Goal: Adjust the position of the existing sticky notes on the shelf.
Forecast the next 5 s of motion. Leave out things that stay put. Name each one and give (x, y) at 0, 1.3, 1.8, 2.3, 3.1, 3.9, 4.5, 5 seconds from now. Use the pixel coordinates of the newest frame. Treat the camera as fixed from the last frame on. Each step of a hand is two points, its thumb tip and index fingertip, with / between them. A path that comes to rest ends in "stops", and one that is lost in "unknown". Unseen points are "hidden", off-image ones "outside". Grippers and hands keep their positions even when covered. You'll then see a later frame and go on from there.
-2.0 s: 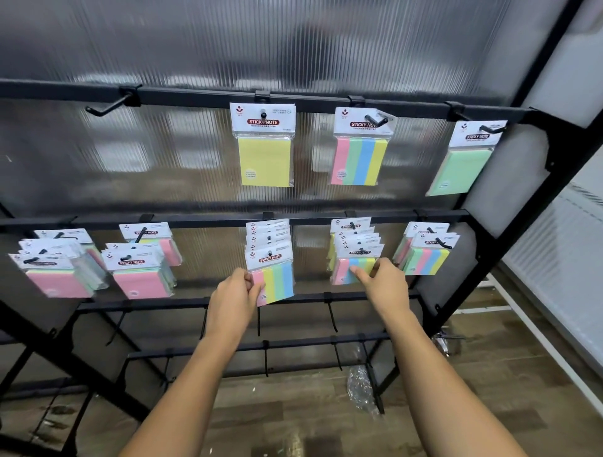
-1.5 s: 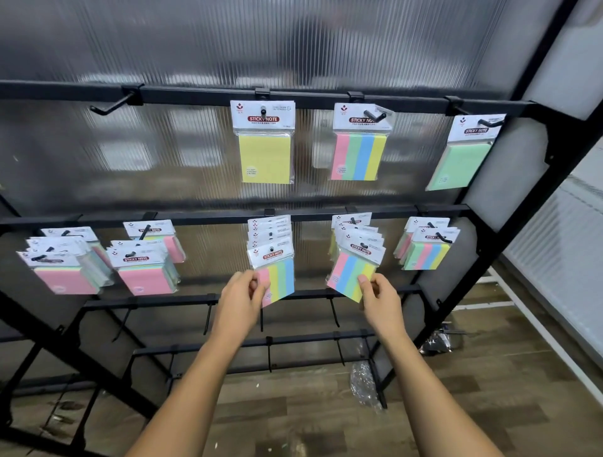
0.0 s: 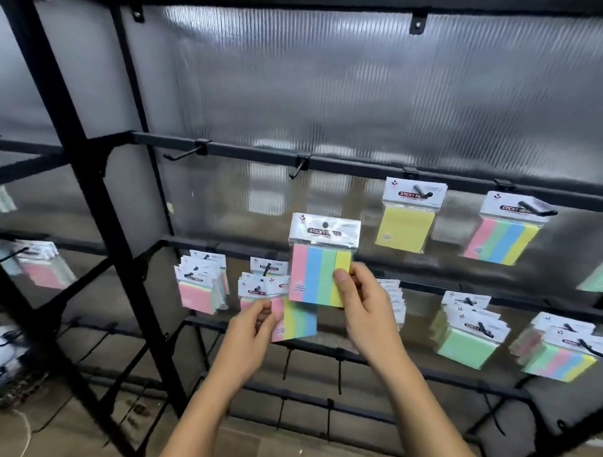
pink-yellow-green-blue striped sticky note pack: (293, 313) (463, 320) (475, 322) (472, 316) (466, 312) (457, 312) (479, 341) (532, 268)
pink-blue-green-yellow striped sticky note pack: (321, 262) outside outside outside outside outside outside outside
left hand: (279, 314)/(280, 319) (448, 317)/(450, 323) (463, 320)/(469, 325) (458, 315)/(462, 320) (453, 309)/(450, 315) (445, 311)/(445, 315) (467, 341)/(467, 344) (449, 322)/(448, 320)
right hand: (337, 271)/(328, 281) (565, 260)/(554, 282) (566, 261)/(552, 284) (560, 251)/(538, 274) (565, 255)/(540, 275) (513, 269)/(506, 289) (495, 352)/(489, 352) (557, 284)/(543, 287)

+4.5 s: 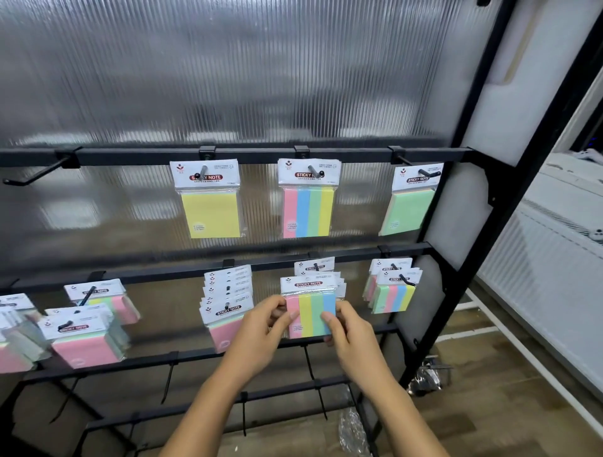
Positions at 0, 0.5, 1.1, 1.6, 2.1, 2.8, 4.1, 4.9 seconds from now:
pink-yellow-green-blue striped sticky note pack: (310, 307) (319, 231) (318, 207) (314, 210) (309, 199) stops
pink sticky note pack: (81, 342) (81, 342) (81, 342) (81, 342) (81, 342) (81, 342) (81, 342) (46, 363)
left hand: (297, 311)/(297, 314) (282, 298)/(284, 295) (284, 285)/(286, 284) (286, 286)/(288, 283) (285, 285)/(287, 284) (267, 319)/(266, 319) (30, 387)/(30, 386) (35, 368)/(43, 360)
right hand: (325, 313)/(320, 315) (335, 242)/(329, 246) (336, 219)/(330, 224) (332, 219)/(326, 230) (324, 199)/(324, 220) (288, 315)/(291, 316) (77, 360)/(113, 343) (67, 357)/(73, 365)

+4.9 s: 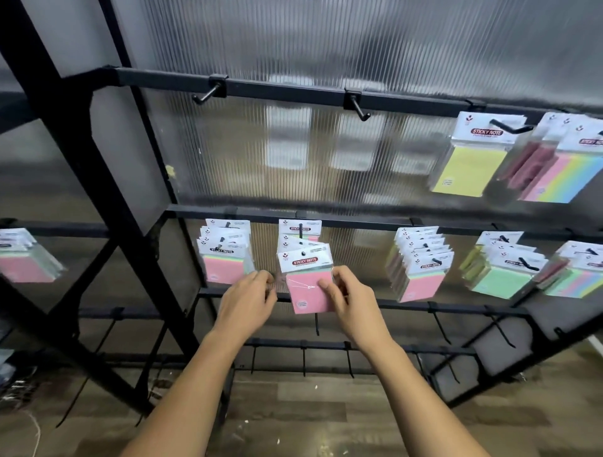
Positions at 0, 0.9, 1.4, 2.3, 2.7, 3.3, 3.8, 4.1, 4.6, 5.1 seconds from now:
pink sticky note pack: (309, 282) (347, 292) (352, 293) (362, 162) (359, 165) (353, 161) (342, 162) stops
pink-yellow-green-blue striped sticky note pack: hidden (303, 274) (306, 293) (344, 238) (342, 230) (341, 240) (397, 259) (477, 249) outside outside
left hand: (273, 284)/(272, 279) (299, 284)/(284, 281) (301, 297)/(288, 304) (332, 239)/(320, 240) (330, 233)/(320, 234) (329, 246)/(319, 247) (382, 263)/(377, 265) (456, 254)/(452, 249) (538, 244)/(522, 241) (542, 247)/(526, 249)
right hand: (322, 280)/(327, 288) (359, 293)/(369, 304) (367, 294)/(370, 302) (390, 157)/(383, 168) (384, 160)/(378, 170) (372, 170)/(370, 187) (405, 275)/(403, 279) (486, 268)/(479, 270) outside outside

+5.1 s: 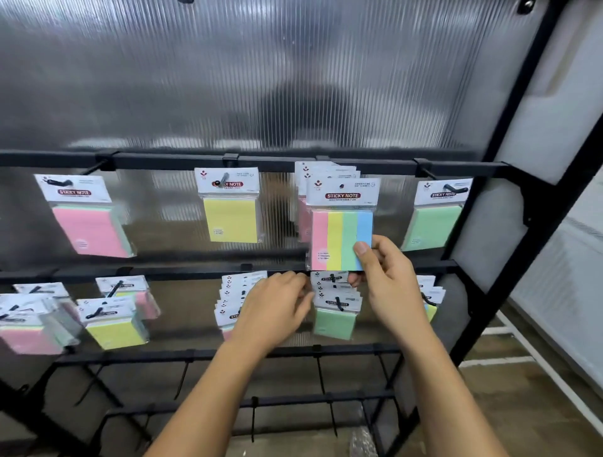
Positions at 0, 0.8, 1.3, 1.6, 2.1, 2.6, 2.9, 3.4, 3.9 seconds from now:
pink-yellow-green-blue striped sticky note pack: (341, 226) (334, 219) (330, 214) stops
green-pink-blue-yellow striped sticky note pack: (431, 303) (431, 303) (431, 303) (431, 303) (431, 303) (431, 303) (413, 309) (409, 310) (427, 329)
left hand: (313, 289)/(305, 291) (317, 290)/(313, 289) (311, 305)/(307, 304) (315, 327)/(311, 327) (359, 344)/(358, 343) (375, 343)/(372, 336) (388, 335)/(382, 328) (394, 336)/(387, 333) (394, 330)/(385, 328)
right hand: (359, 243)/(349, 248) (354, 234)/(346, 248) (336, 250)/(333, 264) (343, 316)/(341, 324) (395, 341)/(393, 348) (412, 336)/(416, 346) (419, 324)/(435, 325) (424, 314)/(439, 324) (448, 331)/(456, 346)

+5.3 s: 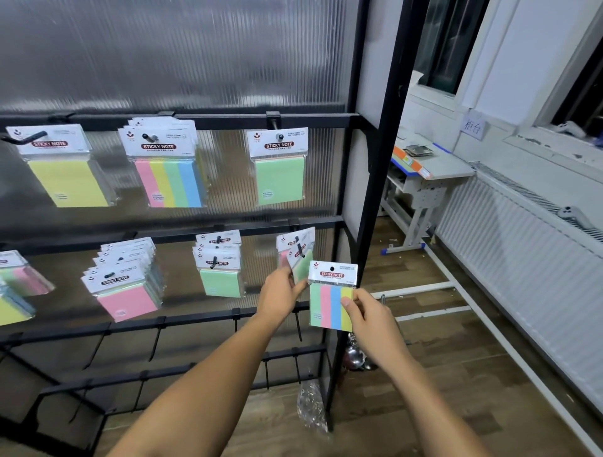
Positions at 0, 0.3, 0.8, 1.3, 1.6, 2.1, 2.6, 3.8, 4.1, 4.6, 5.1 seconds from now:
green-pink-blue-yellow striped sticky note pack: (332, 298) (330, 301) (296, 287) (201, 250) (140, 218) (153, 179) (163, 179) (165, 174) stops
green sticky note pack: (301, 263) (299, 265) (262, 296) (156, 278) (131, 273) (131, 265) (134, 263) (271, 181) (279, 174) (283, 176) (283, 178)
left hand: (307, 280)/(296, 276) (300, 286)/(299, 284) (267, 301)/(257, 298) (159, 285)/(147, 286) (132, 279)/(121, 276) (129, 271)/(119, 269) (133, 269)/(119, 269) (259, 190)/(249, 186) (266, 182)/(260, 179) (271, 186)/(268, 184) (270, 187)/(265, 188)
right hand: (345, 299)/(349, 313) (345, 301)/(350, 320) (312, 283)/(310, 298) (226, 245)/(221, 270) (165, 214)/(156, 241) (169, 173)/(167, 197) (175, 171)/(179, 196) (285, 257)/(284, 264) (292, 259)/(290, 264) stops

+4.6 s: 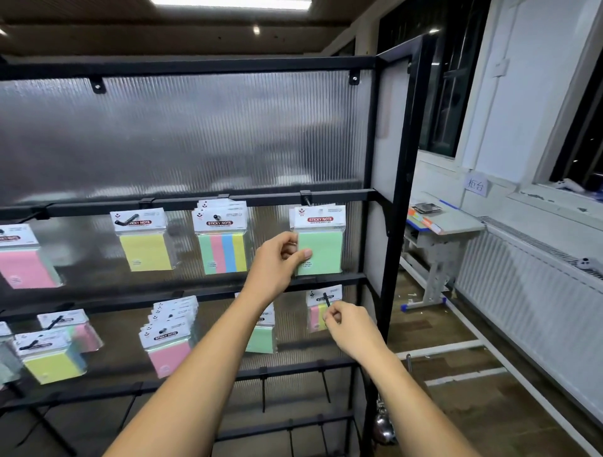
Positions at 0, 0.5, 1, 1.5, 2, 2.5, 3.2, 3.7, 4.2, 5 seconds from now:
pink-yellow-green-blue striped sticky note pack: (322, 309) (322, 309) (322, 309) (322, 309) (324, 309) (325, 313) (342, 342) (349, 342) (336, 352) (211, 341)
green-yellow-blue-pink striped sticky note pack: hidden hidden hidden hidden hidden hidden (324, 302) (327, 304) (324, 313) (180, 347)
left hand: (309, 250)/(307, 249) (307, 251)/(302, 252) (302, 244)/(296, 251) (294, 322)/(293, 326) (292, 332)/(290, 331) (297, 335)/(293, 334) (313, 317)/(298, 305) (320, 316)/(318, 311) (311, 333)/(312, 336) (174, 353)/(158, 357)
right hand: (327, 314)/(325, 319) (328, 314)/(326, 319) (328, 318)/(325, 323) (328, 339)/(327, 349) (329, 317)/(347, 307) (332, 314)/(343, 320) (356, 341)/(358, 343) (361, 340)/(364, 342) (354, 346)/(353, 347) (234, 333)/(233, 336)

